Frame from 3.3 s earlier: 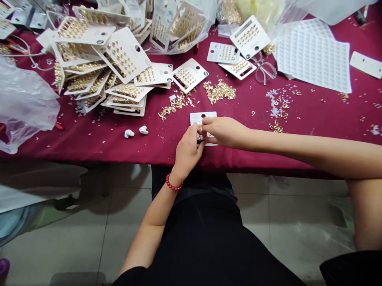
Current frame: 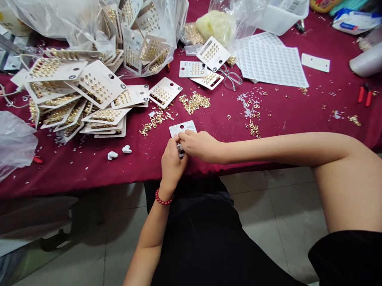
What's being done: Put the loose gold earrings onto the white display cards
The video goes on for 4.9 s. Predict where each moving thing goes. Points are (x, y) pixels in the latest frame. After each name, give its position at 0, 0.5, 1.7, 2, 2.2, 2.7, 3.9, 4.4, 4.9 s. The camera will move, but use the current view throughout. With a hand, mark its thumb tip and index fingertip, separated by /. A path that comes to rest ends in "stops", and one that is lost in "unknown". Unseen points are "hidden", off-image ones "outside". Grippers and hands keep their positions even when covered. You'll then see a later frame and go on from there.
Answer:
left hand: (187, 150)/(181, 139) (187, 150)/(182, 141) (187, 150)/(185, 144) (188, 149)/(188, 150) (188, 150)/(188, 150) (186, 151)/(188, 149) (185, 151)/(186, 148) stops
right hand: (185, 144)/(184, 146) (186, 143)/(183, 143) (228, 90)/(230, 91) (259, 87)/(261, 90) (256, 88)/(259, 90) (212, 120)/(211, 120) (196, 151)/(189, 150) stops

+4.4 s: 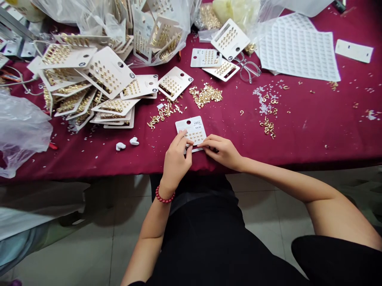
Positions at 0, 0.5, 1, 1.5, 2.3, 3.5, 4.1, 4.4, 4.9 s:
right hand: (204, 147)/(198, 148) (206, 146)/(197, 147) (206, 146)/(195, 145) (205, 145)/(197, 144) (207, 142)/(195, 145) (205, 142)/(195, 144) (219, 125)/(219, 118) (218, 125)/(217, 119) (194, 140)/(198, 141)

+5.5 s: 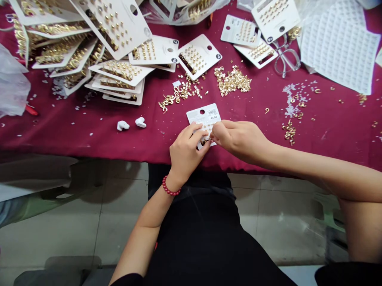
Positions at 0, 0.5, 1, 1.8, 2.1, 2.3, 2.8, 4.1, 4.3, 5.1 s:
white earring display card: (205, 126) (205, 126) (205, 127) (205, 127) (205, 127) (206, 127) (205, 126) (208, 128) (208, 129) (209, 146)
left hand: (207, 138)/(207, 134) (206, 139)/(206, 131) (207, 139)/(206, 134) (210, 138)/(208, 134) (210, 138)/(208, 135) (210, 138)/(208, 135) (210, 138)/(208, 135) (211, 140)/(208, 136) (214, 147)/(209, 135) (207, 177)/(193, 143)
right hand: (217, 134)/(214, 134) (214, 131)/(205, 134) (211, 133)/(204, 130) (213, 137)/(211, 129) (213, 136)/(211, 127) (212, 136)/(208, 127) (213, 136)/(207, 126) (229, 127)/(229, 121) (261, 121)/(253, 117) (202, 107)/(195, 106)

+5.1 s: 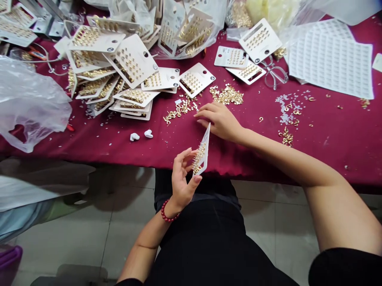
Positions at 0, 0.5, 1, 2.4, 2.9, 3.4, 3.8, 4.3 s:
white earring display card: (202, 151) (192, 147) (179, 136) (196, 144) (199, 143) (200, 135) (202, 137) (201, 138)
small gold stud earring: hidden (183, 109) (202, 127) (199, 153) (199, 152) hidden hidden hidden
left hand: (200, 177)/(190, 149) (185, 171)/(181, 150) (166, 151)/(176, 137) (186, 167)/(189, 143) (198, 166)/(192, 142) (211, 163)/(199, 141) (213, 154)/(208, 138) (207, 150)/(208, 142)
right hand: (199, 120)/(194, 118) (186, 107)/(184, 110) (205, 129)/(203, 126) (201, 161)/(196, 157) (205, 159)/(196, 157) (216, 157)/(204, 152) (215, 145)/(213, 151) (215, 150)/(217, 141)

